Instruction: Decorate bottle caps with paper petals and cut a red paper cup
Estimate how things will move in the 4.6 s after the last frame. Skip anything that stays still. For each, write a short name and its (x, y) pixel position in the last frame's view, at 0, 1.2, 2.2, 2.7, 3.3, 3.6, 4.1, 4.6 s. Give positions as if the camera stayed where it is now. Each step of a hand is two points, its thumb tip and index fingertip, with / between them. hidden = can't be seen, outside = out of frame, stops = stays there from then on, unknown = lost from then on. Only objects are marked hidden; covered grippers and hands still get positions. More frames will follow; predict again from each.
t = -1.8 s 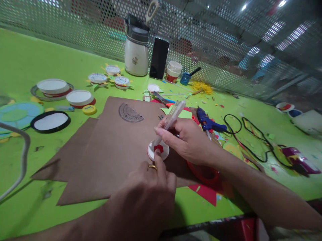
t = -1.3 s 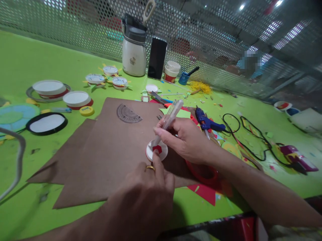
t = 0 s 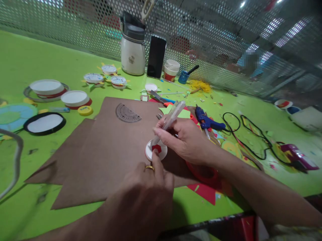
clear white pen: (169, 123) (171, 121) (173, 120) (173, 121) (187, 128) (191, 134) (187, 134) (187, 134)
left hand: (165, 189)/(163, 170) (158, 185)/(157, 176) (161, 183)/(157, 179) (160, 186)/(156, 181) (156, 187)/(155, 181) (155, 187)/(156, 181) (156, 188)/(155, 185) (160, 190)/(162, 173)
right hand: (156, 131)/(160, 142) (160, 128)/(163, 138) (161, 126)/(165, 137) (161, 127)/(164, 137) (169, 133)/(168, 137) (172, 135)/(171, 140) stops

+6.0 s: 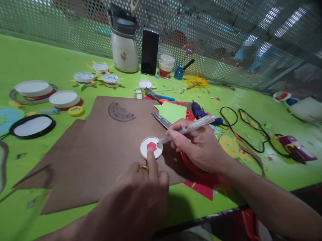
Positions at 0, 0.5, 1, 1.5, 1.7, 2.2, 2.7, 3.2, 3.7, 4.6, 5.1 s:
clear white pen: (186, 131) (186, 132) (187, 135) (190, 134) (189, 136) (187, 136) (186, 138) (185, 138) (186, 139) (188, 135) (195, 131)
left hand: (152, 194)/(155, 181) (149, 191)/(152, 185) (149, 187)/(155, 174) (145, 186)/(151, 187) (142, 183)/(152, 184) (138, 171)/(145, 175) (136, 172)/(148, 178) (136, 174)/(145, 183) (135, 176)/(144, 185) (134, 182)/(142, 186) (135, 182)/(144, 188)
right hand: (170, 133)/(169, 141) (169, 135)/(168, 142) (170, 138)/(170, 148) (173, 136)/(172, 144) (172, 139)/(172, 147) (171, 142)/(171, 149) (170, 143)/(170, 149) (169, 143)/(169, 150) (170, 143)/(169, 150) (172, 139)/(173, 147) (178, 133)/(177, 143)

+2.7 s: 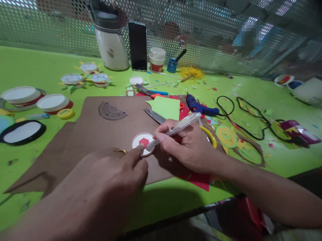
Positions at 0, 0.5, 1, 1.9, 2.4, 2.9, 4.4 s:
clear white pen: (174, 131) (173, 132) (174, 132) (176, 128) (182, 124) (179, 130) (172, 150)
left hand: (126, 170)/(140, 175) (126, 172)/(137, 180) (125, 174)/(136, 182) (126, 180)/(134, 183) (125, 180)/(136, 185) (142, 156)/(136, 157) (137, 147)/(138, 151)
right hand: (157, 138)/(158, 145) (157, 138)/(157, 146) (158, 138)/(158, 146) (160, 134)/(162, 142) (164, 127)/(165, 138) (163, 135)/(164, 146) (151, 155)/(144, 155)

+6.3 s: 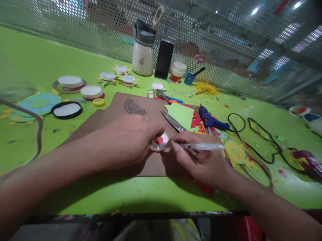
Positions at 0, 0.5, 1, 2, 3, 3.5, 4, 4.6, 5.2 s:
clear white pen: (193, 147) (194, 144) (190, 147) (189, 152) (211, 136) (186, 134) (170, 135) (171, 133) (173, 133)
small red paper hexagon: (160, 141) (160, 141) (160, 141) (160, 141) (160, 141) (160, 138) (158, 139) (158, 134) (158, 143)
left hand: (153, 138)/(155, 141) (153, 139)/(155, 144) (154, 139)/(154, 143) (153, 139)/(153, 142) (155, 140)/(153, 143) (151, 134)/(158, 135) unknown
right hand: (173, 147)/(170, 151) (174, 144)/(170, 149) (170, 147)/(164, 147) (168, 150)/(163, 150) (187, 134)/(181, 127) (175, 135)/(170, 129) (159, 144)/(158, 131) (168, 135)/(160, 131) (163, 134)/(162, 127)

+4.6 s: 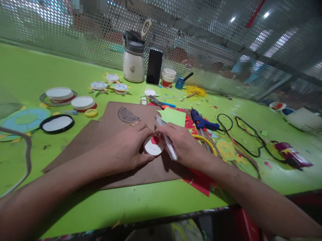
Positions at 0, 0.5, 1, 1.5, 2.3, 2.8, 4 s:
clear white pen: (167, 139) (168, 138) (184, 126) (187, 124) (183, 122) (170, 135) (180, 122)
white round cup base with red side: (153, 145) (154, 145) (155, 136) (159, 128) (155, 132) (157, 133) (153, 142)
small red paper hexagon: (154, 141) (155, 149) (155, 139) (159, 146) (166, 159) stops
left hand: (153, 153)/(152, 143) (151, 152)/(150, 144) (144, 139)/(148, 138) (148, 140)/(159, 130) (158, 142)/(152, 127) (158, 144)/(159, 127) (155, 156)/(153, 137)
right hand: (164, 141)/(156, 138) (159, 140)/(158, 134) (167, 125)/(170, 124) (174, 119)/(174, 119) (176, 121)/(171, 116) (169, 131)/(159, 126) (176, 121)/(170, 114)

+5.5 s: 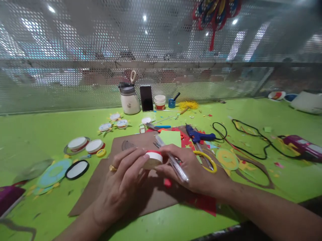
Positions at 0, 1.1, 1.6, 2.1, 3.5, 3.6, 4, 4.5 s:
clear white pen: (172, 159) (173, 152) (175, 150) (177, 149) (175, 148) (181, 142) (186, 140) (186, 144)
white round cup base with red side: (153, 159) (154, 162) (156, 160) (155, 157) (156, 166) (157, 167) stops
left hand: (144, 171)/(150, 156) (148, 159)/(157, 158) (148, 160)/(154, 154) (152, 161)/(153, 153) (163, 180)/(156, 162) (163, 180)/(156, 163) (160, 180)/(157, 163) (159, 180)/(155, 164)
right hand: (158, 171)/(156, 158) (159, 158)/(159, 152) (160, 157)/(161, 152) (163, 151)/(163, 150) (165, 148)/(161, 144) (174, 137)/(164, 135) (188, 129)/(168, 135) (170, 141)/(174, 150)

